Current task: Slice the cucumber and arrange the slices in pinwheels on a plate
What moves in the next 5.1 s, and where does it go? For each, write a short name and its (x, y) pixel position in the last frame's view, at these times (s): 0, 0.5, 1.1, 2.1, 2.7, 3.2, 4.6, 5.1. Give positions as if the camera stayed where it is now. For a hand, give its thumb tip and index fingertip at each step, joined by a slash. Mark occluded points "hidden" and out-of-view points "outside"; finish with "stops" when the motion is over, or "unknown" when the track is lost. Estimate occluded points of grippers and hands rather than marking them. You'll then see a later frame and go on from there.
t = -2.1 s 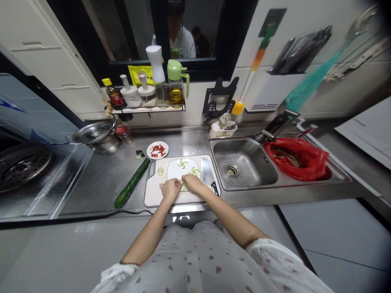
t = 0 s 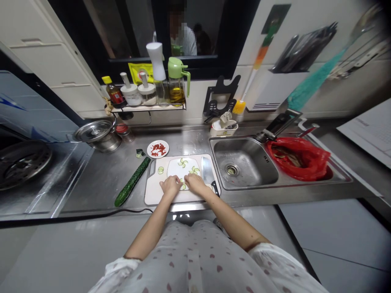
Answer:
thin cucumber slice: (161, 170) (161, 170) (161, 170) (161, 170) (161, 170) (161, 170) (173, 172) (174, 172)
left hand: (181, 182)/(179, 183) (181, 182)/(179, 183) (181, 182)/(179, 183) (181, 181)/(179, 183) (170, 176)/(169, 177) (158, 172)/(156, 171) (173, 173)/(171, 167) (172, 168)/(173, 166)
right hand: (186, 181)/(186, 182) (187, 182)/(187, 183) (196, 176)/(194, 173) (197, 173)/(193, 172) (199, 182)/(195, 178) (198, 186)/(194, 182) (177, 171)/(175, 173) (176, 171)/(175, 174)

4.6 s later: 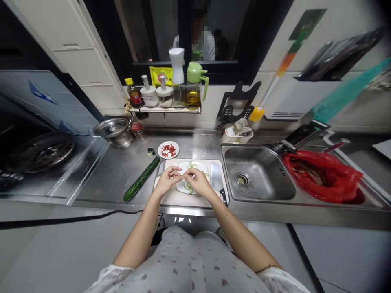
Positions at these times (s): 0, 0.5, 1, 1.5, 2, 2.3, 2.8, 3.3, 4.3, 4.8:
left hand: (183, 176)/(180, 170) (182, 171)/(182, 169) (183, 175)/(179, 166) (182, 175)/(179, 165) (179, 177)/(180, 169) (178, 175)/(181, 170) (179, 175)/(180, 172) (179, 174)/(180, 172) (168, 172)/(168, 170) (169, 172)/(167, 168)

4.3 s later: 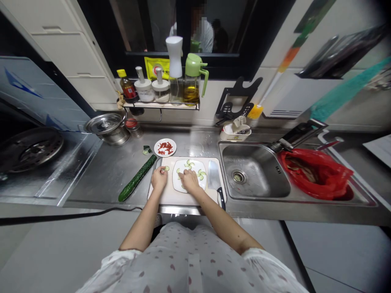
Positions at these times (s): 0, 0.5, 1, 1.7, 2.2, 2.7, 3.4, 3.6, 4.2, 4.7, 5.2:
thin cucumber slice: (167, 168) (167, 168) (167, 168) (175, 166) (176, 168) (175, 167) (176, 166) (176, 166) (178, 169) stops
left hand: (165, 171)/(165, 168) (166, 170)/(164, 166) (166, 170)/(166, 166) (175, 166)/(172, 161) (175, 166)/(175, 164) (177, 168)/(173, 161) (178, 166)/(175, 158) (178, 167)/(176, 160) (177, 167)/(174, 165) (176, 173)/(175, 170) (175, 174)/(175, 171)
right hand: (183, 178)/(180, 176) (181, 176)/(180, 176) (181, 174)/(179, 172) (179, 165)/(177, 167) (180, 167)/(179, 168) (178, 170)/(178, 171) (179, 168)/(179, 170) (180, 169)/(179, 171) stops

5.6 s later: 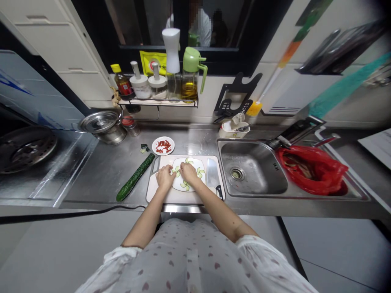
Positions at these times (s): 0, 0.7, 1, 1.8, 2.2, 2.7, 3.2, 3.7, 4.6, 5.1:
right hand: (181, 169)/(181, 168) (179, 169)/(179, 170) (178, 169)/(179, 169) (180, 172)/(179, 173) (182, 175)/(179, 174) (181, 175)/(180, 175) (181, 176)/(179, 175) (184, 172)/(179, 170) (183, 174)/(179, 174) (197, 167)/(194, 163)

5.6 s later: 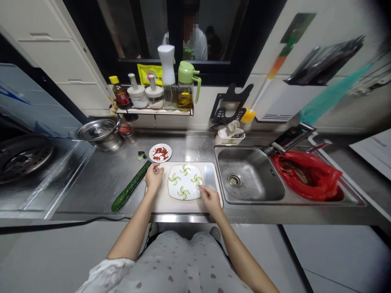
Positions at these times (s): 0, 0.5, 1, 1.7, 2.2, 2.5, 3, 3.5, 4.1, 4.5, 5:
small red chili piece: hidden hidden hidden (167, 156) (183, 160) (185, 160) (187, 164) (186, 167) stops
left hand: (162, 168)/(159, 165) (157, 159)/(157, 157) (161, 155)/(161, 154) (169, 156)/(169, 156) (183, 162)/(180, 159) (185, 163)/(183, 158) (183, 167)/(183, 162) (182, 167)/(183, 165) (184, 169)/(184, 167) (184, 169)/(184, 167) (182, 166)/(182, 165)
right hand: (202, 190)/(198, 187) (202, 190)/(199, 188) (202, 190)/(199, 187) (200, 180)/(197, 181) (190, 163)/(188, 164) (187, 161)/(186, 162) (189, 166)/(187, 167) (188, 168)/(187, 170) (188, 168)/(188, 169) stops

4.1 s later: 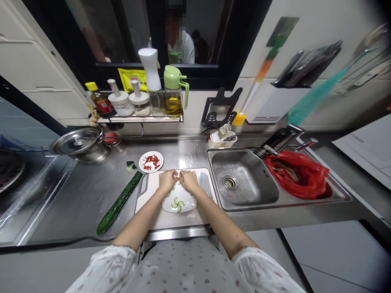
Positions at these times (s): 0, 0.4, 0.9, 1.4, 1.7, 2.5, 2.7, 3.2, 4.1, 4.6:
left hand: (176, 178)/(177, 175) (176, 177)/(177, 175) (174, 174)/(174, 173) (143, 164)/(144, 163) (146, 165)/(147, 166) (145, 165)/(146, 165) (148, 163)/(150, 162) (143, 166)/(146, 164) (153, 161)/(153, 161) (175, 172)/(173, 166)
right hand: (181, 177)/(180, 177) (181, 176)/(181, 177) (183, 176)/(181, 176) (191, 188)/(189, 188) (189, 190)/(187, 190) (191, 191)/(189, 191) (191, 192)/(189, 191) (191, 191)/(189, 191) (190, 191)/(188, 191) (187, 178)/(185, 179)

